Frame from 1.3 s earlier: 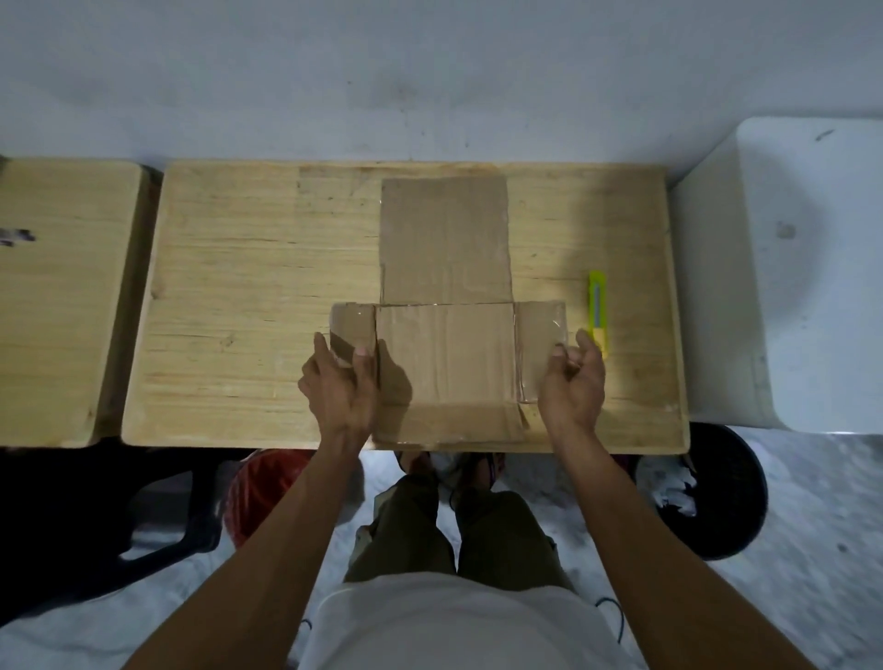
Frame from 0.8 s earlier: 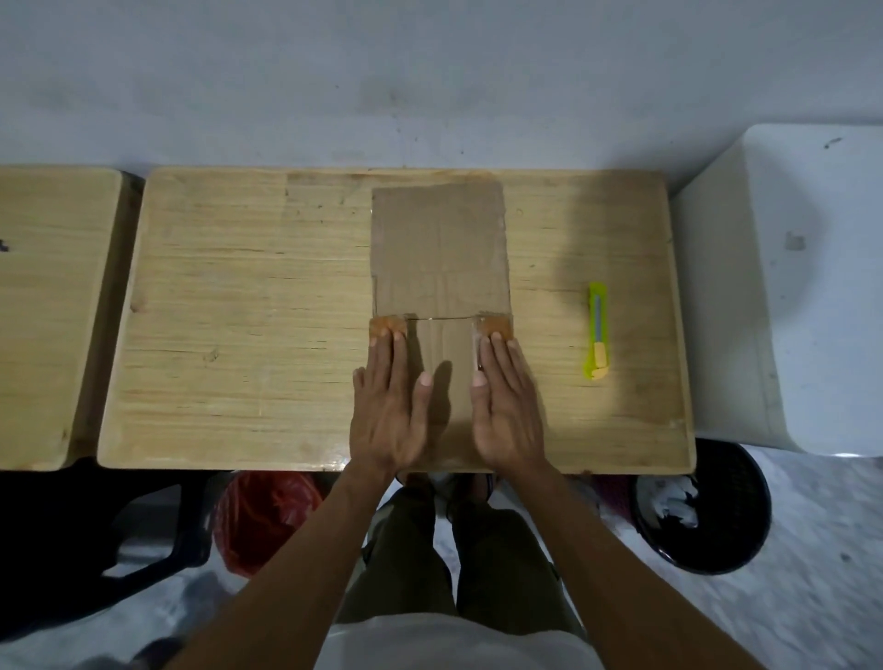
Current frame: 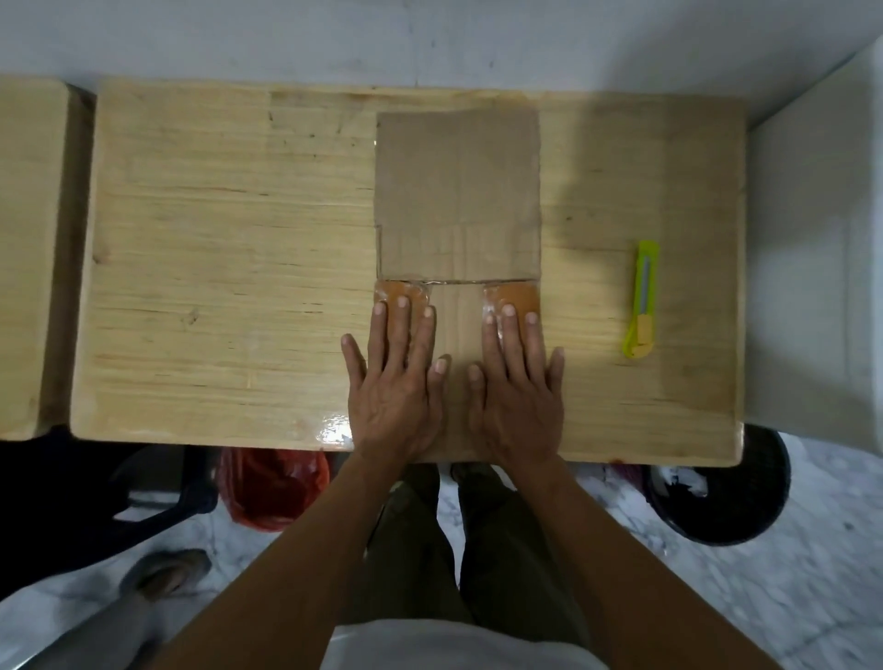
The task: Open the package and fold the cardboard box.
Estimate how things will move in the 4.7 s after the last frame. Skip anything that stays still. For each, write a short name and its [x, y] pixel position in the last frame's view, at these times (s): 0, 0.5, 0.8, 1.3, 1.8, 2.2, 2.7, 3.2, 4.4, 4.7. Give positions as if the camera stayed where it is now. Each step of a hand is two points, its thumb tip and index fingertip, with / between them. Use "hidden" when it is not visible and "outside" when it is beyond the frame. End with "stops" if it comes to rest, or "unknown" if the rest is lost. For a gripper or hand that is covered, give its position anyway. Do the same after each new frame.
brown cardboard box: [457, 293] [459, 292] [458, 292] [457, 292] [459, 293] [462, 290] [459, 375] [464, 377] [463, 336] [462, 332]
left hand: [436, 358]/[417, 308] [406, 265]/[405, 272] [399, 259]/[374, 223] [395, 256]/[366, 214] [385, 224]/[382, 212] [355, 223]/[375, 220] [372, 222]/[421, 277] [431, 282]/[438, 279] [443, 294]/[422, 240] [442, 302]/[420, 249]
right hand: [479, 367]/[498, 320] [512, 273]/[509, 279] [509, 262]/[531, 231] [504, 254]/[530, 225] [513, 248]/[530, 209] [560, 224]/[574, 204] [552, 232]/[507, 249] [504, 315]/[510, 275] [486, 296]/[515, 241] [488, 301]/[515, 250]

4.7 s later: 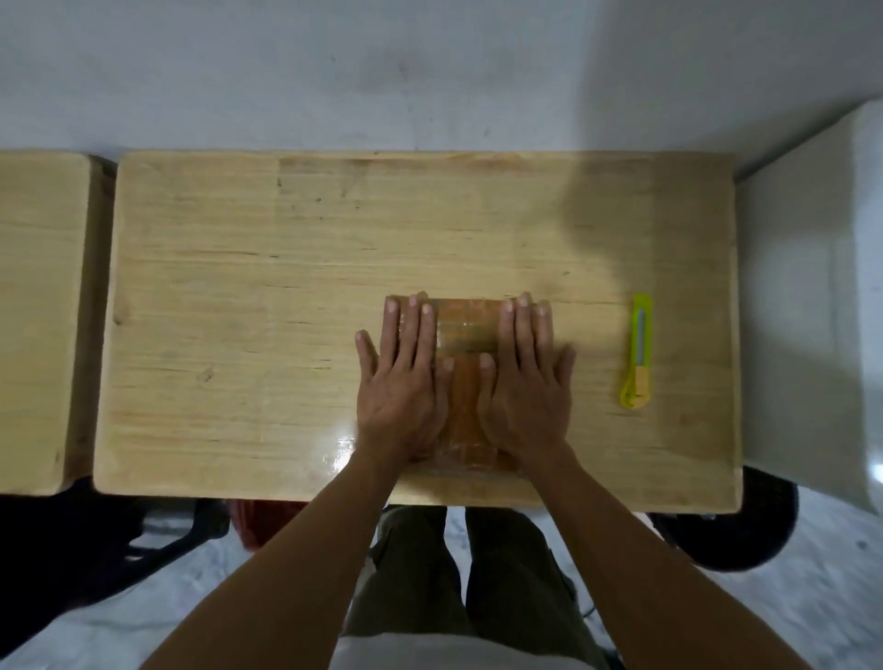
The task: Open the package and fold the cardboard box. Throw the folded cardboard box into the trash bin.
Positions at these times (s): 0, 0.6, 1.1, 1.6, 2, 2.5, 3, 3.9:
brown cardboard box: [465, 387] [464, 380] [463, 385] [469, 400] [486, 481] [547, 639] outside outside
left hand: [445, 358]/[423, 308] [446, 359]/[420, 311] [444, 359]/[417, 315] [448, 360]/[418, 326] [440, 417]/[418, 373] [557, 601]/[565, 513] outside outside
right hand: [489, 357]/[514, 308] [486, 357]/[513, 310] [489, 357]/[519, 313] [503, 386]/[533, 345] [533, 453]/[579, 398] outside/[719, 656] outside outside

